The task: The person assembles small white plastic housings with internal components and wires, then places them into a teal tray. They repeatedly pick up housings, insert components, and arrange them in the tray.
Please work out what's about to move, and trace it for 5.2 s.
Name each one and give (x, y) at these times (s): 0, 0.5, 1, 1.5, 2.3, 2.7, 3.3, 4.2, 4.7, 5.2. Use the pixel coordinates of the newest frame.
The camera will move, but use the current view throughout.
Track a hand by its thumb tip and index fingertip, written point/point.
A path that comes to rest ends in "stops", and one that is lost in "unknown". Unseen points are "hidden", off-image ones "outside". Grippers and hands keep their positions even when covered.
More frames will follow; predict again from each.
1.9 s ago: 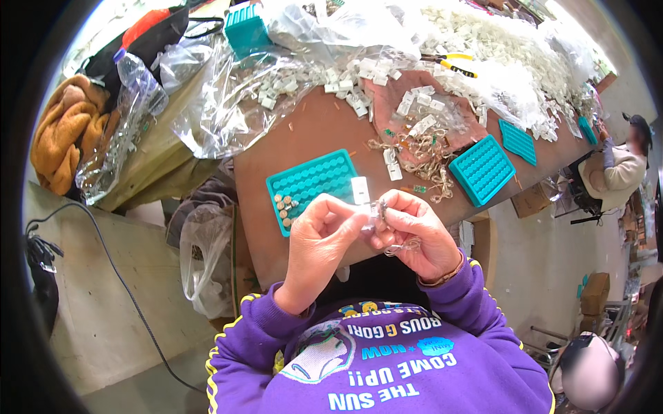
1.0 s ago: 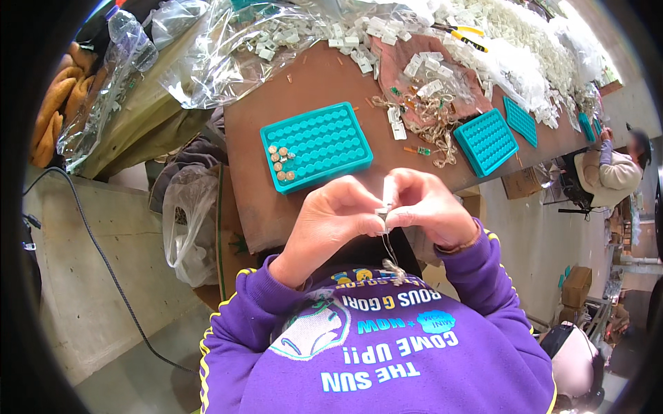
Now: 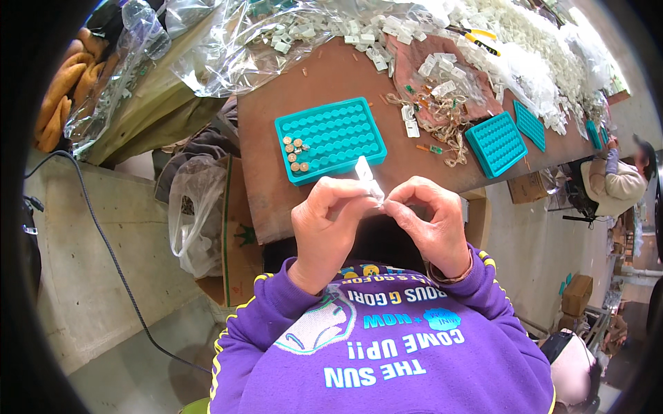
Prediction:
white hinged plastic housing: (369, 180) (344, 179) (275, 182) (274, 166) (285, 162) (286, 162) (276, 161) (282, 161) (273, 160) (353, 187)
small circuit board with coiled LED wire: (365, 234) (331, 237) (297, 238) (301, 227) (298, 220) (298, 221) hidden hidden hidden (376, 236)
left hand: (369, 200)/(359, 191) (339, 192)/(334, 190) (265, 196)/(267, 189) (262, 179)/(268, 174) (271, 177)/(276, 168) (273, 176)/(278, 169) (263, 172)/(270, 163) (272, 175)/(276, 167) (267, 174)/(270, 168) (333, 174)/(353, 160)
right hand: (387, 207)/(389, 202) (353, 214)/(347, 206) (323, 146)/(321, 134) (320, 148)/(319, 139) (298, 174)/(289, 164) (306, 180)/(286, 169) (294, 165)/(271, 149) (295, 169)/(293, 159) (290, 180)/(277, 166) (363, 182)/(363, 168)

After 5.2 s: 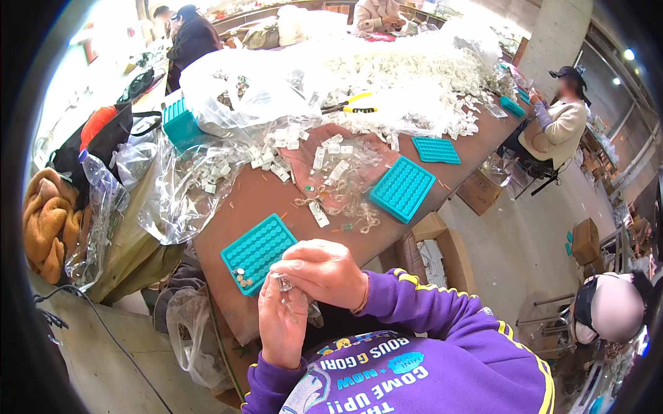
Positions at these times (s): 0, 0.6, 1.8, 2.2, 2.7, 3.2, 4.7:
white hinged plastic housing: (283, 283) (321, 256) (320, 270) (318, 268) (316, 265) (324, 270) (318, 267)
small circuit board with coiled LED wire: (314, 310) (333, 287) (322, 287) (319, 291) stops
left hand: (268, 278)/(279, 262) (315, 260)/(319, 247) (314, 277)/(310, 266) (310, 273)/(309, 261) (304, 267)/(310, 257) (322, 268)/(324, 261) (307, 265)/(319, 258)
right hand: (285, 277)/(279, 268) (326, 262)/(320, 249) (316, 171)/(317, 169) (319, 197)/(316, 195) (322, 254)/(307, 252) (334, 269)/(305, 263) (324, 258)/(323, 257)

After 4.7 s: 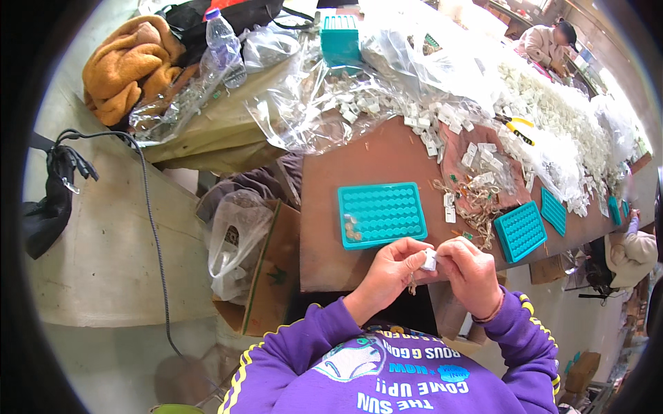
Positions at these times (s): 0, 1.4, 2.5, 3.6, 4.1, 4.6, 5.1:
white hinged plastic housing: hidden hidden hidden (385, 257) (372, 254) (364, 250) (390, 260)
small circuit board with coiled LED wire: hidden hidden hidden (447, 237) (419, 271) (411, 278) (428, 253)
left hand: (418, 251)/(429, 250) (386, 125)/(404, 111) (405, 132)/(406, 124) (374, 247)/(398, 233) (397, 255)/(396, 241) (386, 250)/(390, 239) (396, 263)/(400, 229)
right hand: (441, 257)/(443, 255) (478, 269)/(482, 265) (441, 189)/(440, 186) (467, 232)/(463, 224) (440, 265)/(436, 270) (448, 261)/(443, 242) (426, 260)/(427, 249)

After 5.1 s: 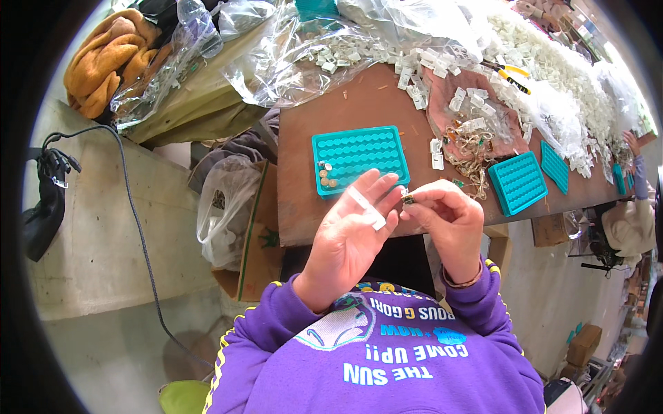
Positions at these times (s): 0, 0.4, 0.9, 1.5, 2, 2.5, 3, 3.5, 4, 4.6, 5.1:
white hinged plastic housing: (366, 208) (368, 205) (368, 196) (392, 211) (379, 199) (370, 196) (359, 195) (295, 179) (304, 163) (311, 166) (318, 171)
small circuit board with coiled LED wire: (408, 200) (407, 219) (401, 228) (405, 262) (414, 239) (392, 231) (378, 244) (315, 230) (320, 214) (317, 216) (317, 223)
left hand: (372, 210)/(377, 174) (371, 209)/(379, 178) (364, 206)/(363, 178) (384, 236)/(379, 220) (380, 220)/(373, 211) (368, 216)/(361, 205) (347, 203)/(356, 201) (286, 190)/(290, 184) (292, 173)/(298, 168) (299, 178)/(304, 171) (305, 180)/(310, 175)
right hand: (407, 208)/(408, 195) (408, 208)/(401, 204) (396, 209)/(388, 206) (395, 238)/(397, 232) (416, 212)/(412, 209) (394, 223)/(395, 221) (367, 225)/(363, 221) (342, 165)/(342, 155) (341, 163)/(341, 156) (329, 170)/(325, 165) (328, 180)/(317, 175)

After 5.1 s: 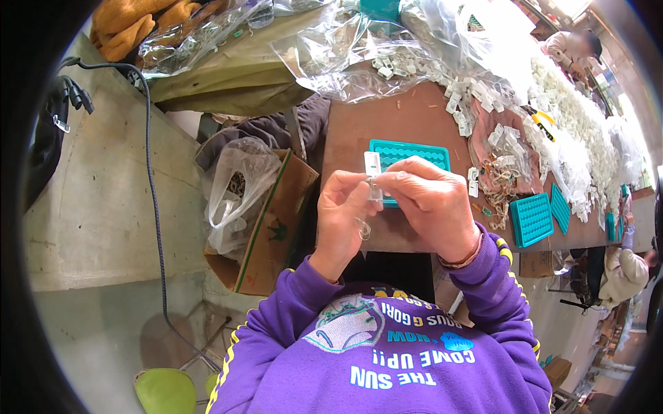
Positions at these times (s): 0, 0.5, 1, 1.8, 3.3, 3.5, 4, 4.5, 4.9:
white hinged plastic housing: (374, 176) (358, 168) (357, 167) (361, 169) (371, 178) (415, 198) (454, 217) (473, 225) (478, 227)
small circuit board with coiled LED wire: (364, 229) (356, 222) (349, 218) (356, 219) (363, 231) (391, 253) (437, 258) (460, 261) (463, 260)
left hand: (360, 183)/(363, 179) (344, 175)/(350, 169) (339, 174)/(347, 167) (344, 173)/(351, 168) (357, 187)/(361, 180) (395, 199)/(410, 185) (441, 200)/(466, 201) (467, 225)/(470, 217) (467, 221)/(473, 217)
right hand: (389, 188)/(382, 181) (382, 184)/(376, 168) (386, 185)/(389, 177) (397, 179)/(398, 171) (393, 181)/(390, 154) (415, 187)/(410, 174) (453, 226)/(462, 208) (471, 231)/(480, 215) (472, 233)/(486, 217)

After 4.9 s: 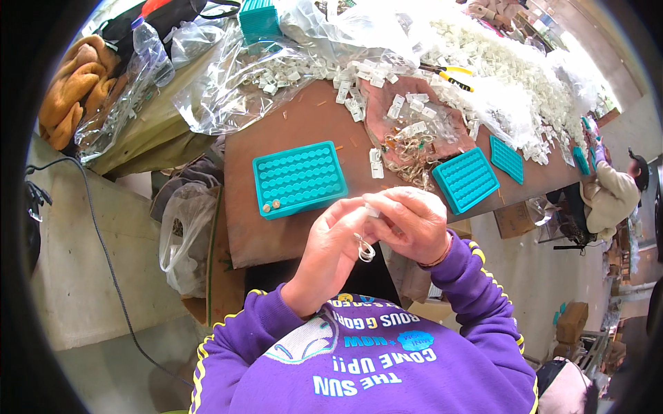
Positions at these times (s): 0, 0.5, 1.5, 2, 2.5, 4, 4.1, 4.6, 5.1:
white hinged plastic housing: (372, 210) (332, 212) (332, 211) (332, 214) (331, 216) (338, 220) (338, 220) (344, 223) hidden
small circuit board with coiled LED wire: (365, 249) (338, 252) (328, 248) (314, 251) (313, 257) (320, 261) (321, 262) (324, 263) hidden
left hand: (356, 208)/(368, 201) (310, 213)/(319, 202) (314, 212)/(317, 203) (312, 210)/(324, 199) (319, 215)/(328, 203) (319, 215)/(332, 205) (319, 216)/(332, 206) (331, 221)/(341, 208) (304, 101)/(312, 78)
right hand: (368, 218)/(372, 197) (399, 122)/(397, 117) (391, 136)/(386, 132) (346, 210)/(324, 196) (347, 212)/(338, 199) (351, 212)/(355, 210) (351, 213)/(354, 211) (357, 221)/(357, 217) (416, 219)/(413, 220)

